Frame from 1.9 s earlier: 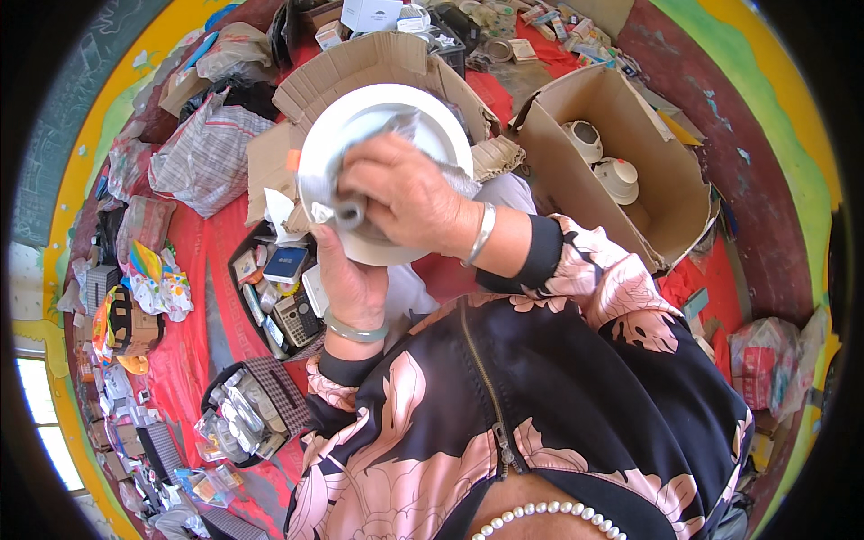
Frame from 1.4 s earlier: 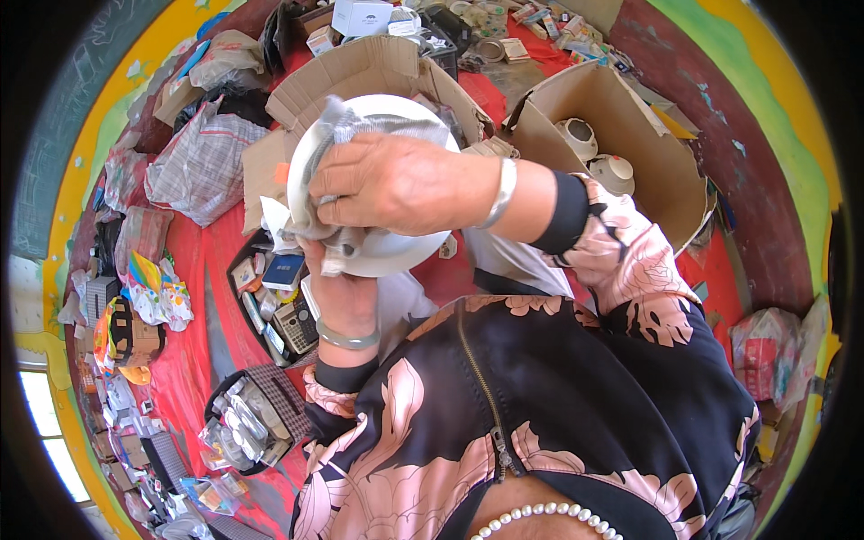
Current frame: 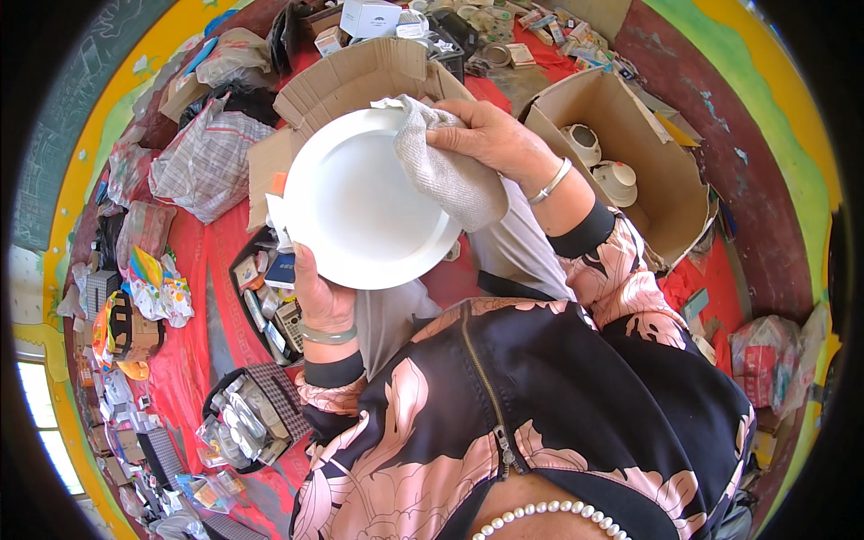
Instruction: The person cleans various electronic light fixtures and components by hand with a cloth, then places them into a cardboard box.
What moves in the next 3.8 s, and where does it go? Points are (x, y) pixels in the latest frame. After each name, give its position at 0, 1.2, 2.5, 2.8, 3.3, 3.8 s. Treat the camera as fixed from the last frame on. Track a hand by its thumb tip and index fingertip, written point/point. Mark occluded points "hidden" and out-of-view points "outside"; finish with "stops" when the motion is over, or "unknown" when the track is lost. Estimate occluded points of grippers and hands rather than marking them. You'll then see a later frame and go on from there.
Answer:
white round downlight with orange clips: (370, 198) (390, 161) (395, 172) (415, 195) (446, 248) (424, 224)
grey cleaning cloth: (447, 167) (467, 171) (462, 131) (509, 85) (408, 222) (465, 106)
left hand: (297, 244)/(317, 203) (348, 202)/(361, 178) (388, 236)/(373, 203) (384, 236)/(377, 207) (405, 264)/(397, 213) (371, 270)/(370, 230)
right hand: (425, 139)/(422, 131) (453, 221)/(435, 209) (448, 135)/(457, 110) (500, 64)/(497, 42) (413, 218)/(393, 193) (491, 90)/(462, 80)

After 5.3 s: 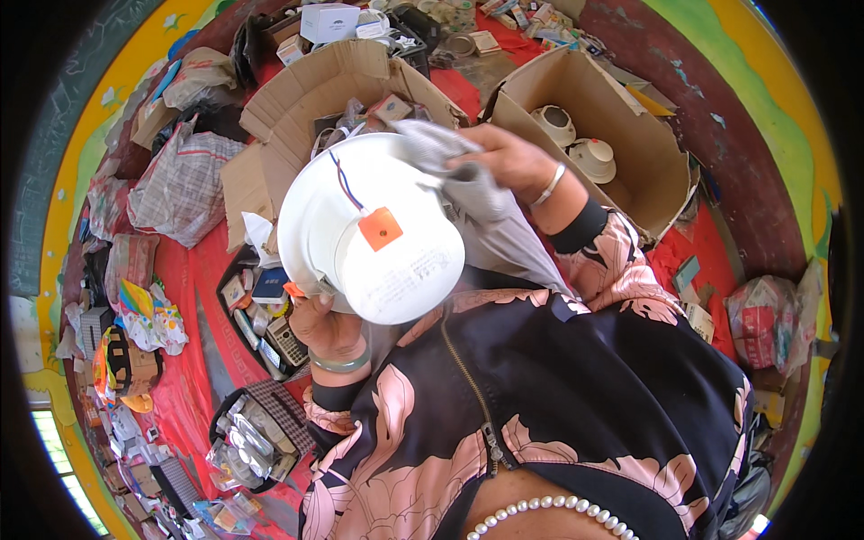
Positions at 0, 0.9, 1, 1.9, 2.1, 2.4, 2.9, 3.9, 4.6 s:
white round downlight with orange clips: (371, 227) (350, 236) (353, 231) (310, 168) (310, 146) (286, 160) (331, 149) (358, 143) (514, 87)
grey cleaning cloth: (456, 165) (356, 144) (375, 145) (390, 179) (358, 237) (416, 209) (444, 140) (435, 189) hidden
left hand: (316, 296)/(313, 243) (297, 301)/(295, 246) (300, 298)/(299, 248) (279, 226)/(276, 187) (285, 203)/(293, 165) (259, 224)/(250, 187) (288, 205)/(288, 169) (317, 189)/(311, 158) (540, 105)/(539, 76)
right hand: (456, 154)/(440, 152) (364, 147)/(332, 116) (384, 142)/(349, 112) (383, 158)/(366, 147) (354, 228)/(344, 202) (424, 181)/(418, 167) (452, 145)/(480, 99) (468, 168)/(473, 149) (587, 125)/(624, 80)

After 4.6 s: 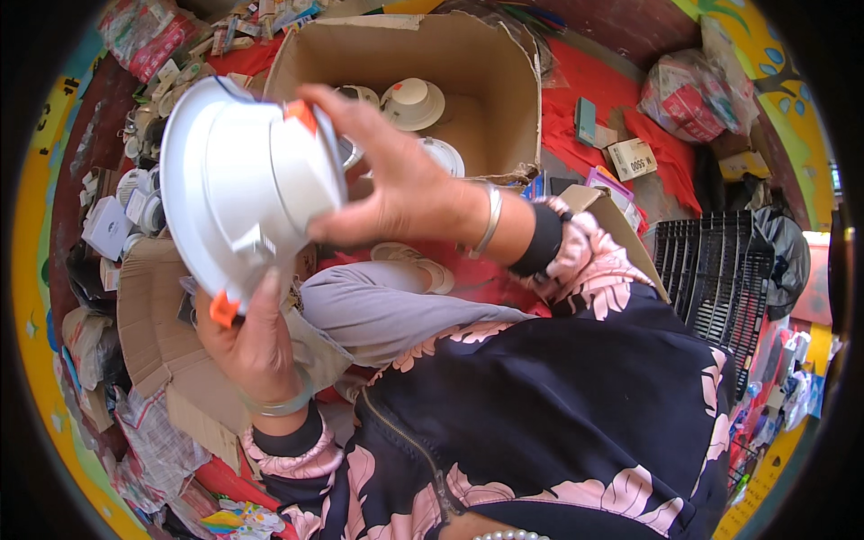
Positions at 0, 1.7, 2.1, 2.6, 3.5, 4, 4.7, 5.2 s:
white round downlight with orange clips: (250, 186) (435, 142) stops
grey cleaning cloth: hidden (286, 324) (286, 324) (276, 323) (275, 321) (269, 332) (270, 337) (274, 329)
white paper tissue: (237, 497) (237, 497) (237, 497) (237, 497) (259, 482) (268, 475) (217, 426) (219, 425)
left hand: (255, 285)/(223, 240) (217, 471)/(212, 452) (304, 521)/(300, 514) (334, 459)/(330, 452) (303, 368)/(301, 364) (276, 472)/(267, 465) (216, 428)/(217, 424) (219, 475)/(216, 467)
right hand: (322, 225)/(316, 84) (413, 133)/(402, 114) (322, 327)/(283, 319) (311, 307)/(286, 312) (313, 308)/(285, 313) (306, 316)/(279, 321) (310, 322)/(283, 330) (313, 319)/(298, 323)

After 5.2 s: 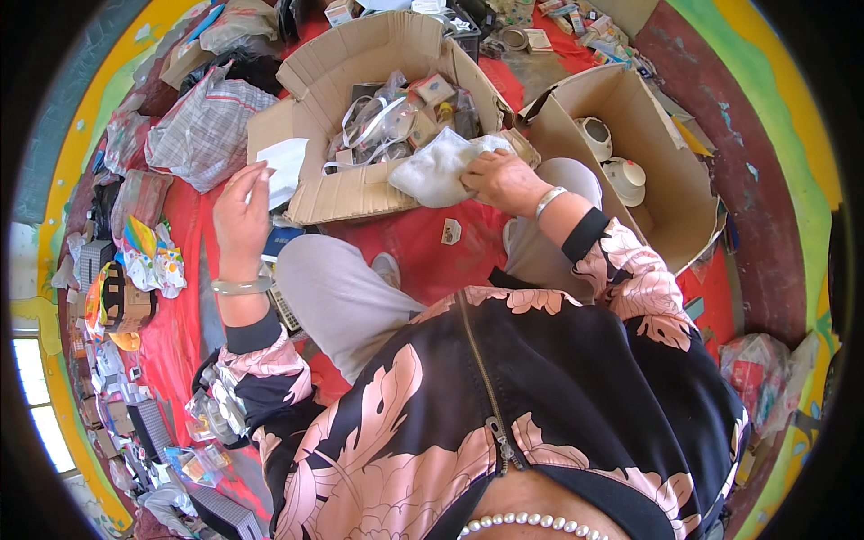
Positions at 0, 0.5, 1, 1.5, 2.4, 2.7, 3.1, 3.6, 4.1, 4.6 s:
grey cleaning cloth: (443, 167) (441, 189) (438, 209) (459, 190) (468, 180) stops
clear plastic bag with white strips: (374, 127) (374, 127) (374, 127) (374, 127) (382, 116) (384, 108) (361, 108) (351, 116) stops
left hand: (265, 174)/(268, 169) (323, 157)/(323, 154) (362, 64)/(366, 69) (361, 126)/(359, 129) (364, 124)/(351, 120) (371, 106)/(369, 101) (406, 130)/(407, 121) (366, 169)/(359, 164) (389, 156)/(368, 137) (402, 141)/(368, 130)
right hand: (480, 195)/(469, 184) (464, 206)/(461, 201) (437, 245)/(438, 240) (446, 230)/(446, 227) (447, 217)/(442, 218) (444, 217)/(443, 215) (437, 218)/(439, 218) (435, 218)/(438, 219) (434, 216)/(437, 215) (430, 216)/(434, 214)

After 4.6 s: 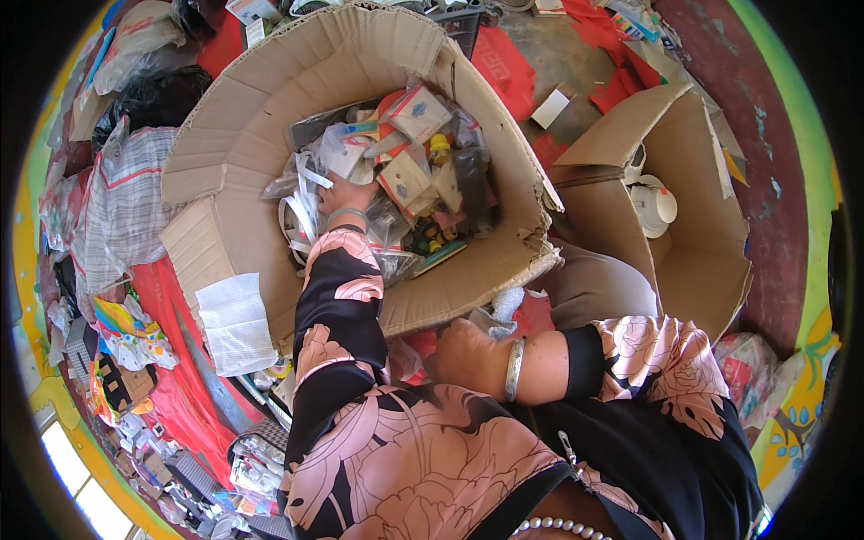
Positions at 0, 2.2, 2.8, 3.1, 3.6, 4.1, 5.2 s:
grey cleaning cloth: (497, 312) (454, 398) (616, 185) (475, 299) (366, 295) (407, 241) (468, 201)
white round downlight with orange clips: hidden (273, 195) (239, 305) (266, 289) (345, 305) (229, 270) (229, 261)
left hand: (377, 185)/(327, 173) (231, 208)/(249, 184) (247, 352)/(229, 279) (222, 352)/(235, 272) (303, 352)/(322, 254) (214, 322)/(222, 271) (197, 328)/(219, 254)
right hand: (452, 380)/(454, 367) (486, 382)/(470, 375) (679, 173)/(641, 136) (535, 290)/(465, 197) (378, 289)/(359, 137) (423, 214)/(404, 184) (480, 205)/(449, 185)

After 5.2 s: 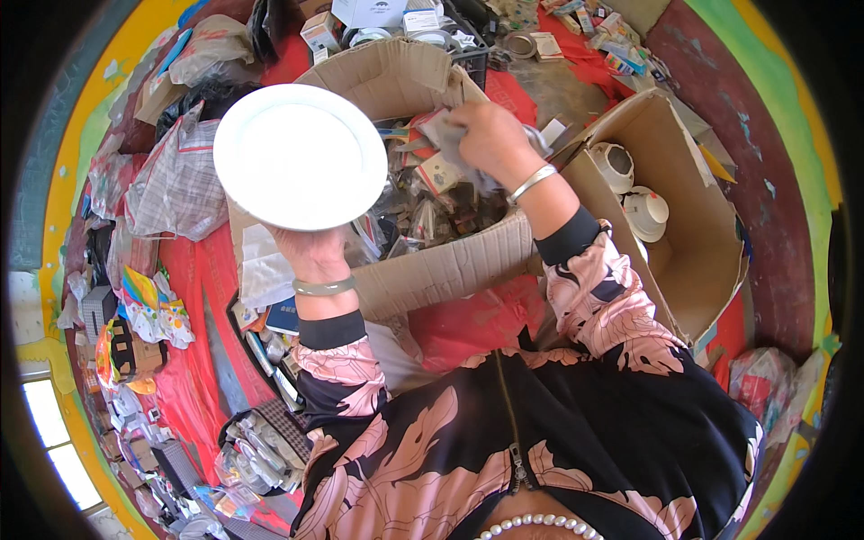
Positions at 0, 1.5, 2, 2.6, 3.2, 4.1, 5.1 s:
grey cleaning cloth: (456, 138) (470, 180) (497, 126) (433, 110) (548, 111) (413, 98) (375, 137)
white round downlight with orange clips: (300, 157) (389, 124) (405, 153) (414, 177) (419, 185) (385, 179) (355, 190)
left hand: (260, 194)/(293, 155) (269, 190)/(307, 174) (272, 191)/(311, 156) (370, 179)/(390, 174) (354, 179)/(381, 174) (303, 185)/(331, 167) (295, 183)/(320, 162)
right hand: (463, 138)/(444, 129) (471, 104)/(432, 108) (501, 110)/(458, 77) (433, 112)/(450, 109) (516, 106)/(500, 96) (440, 104)/(424, 87) (378, 190)/(351, 174)

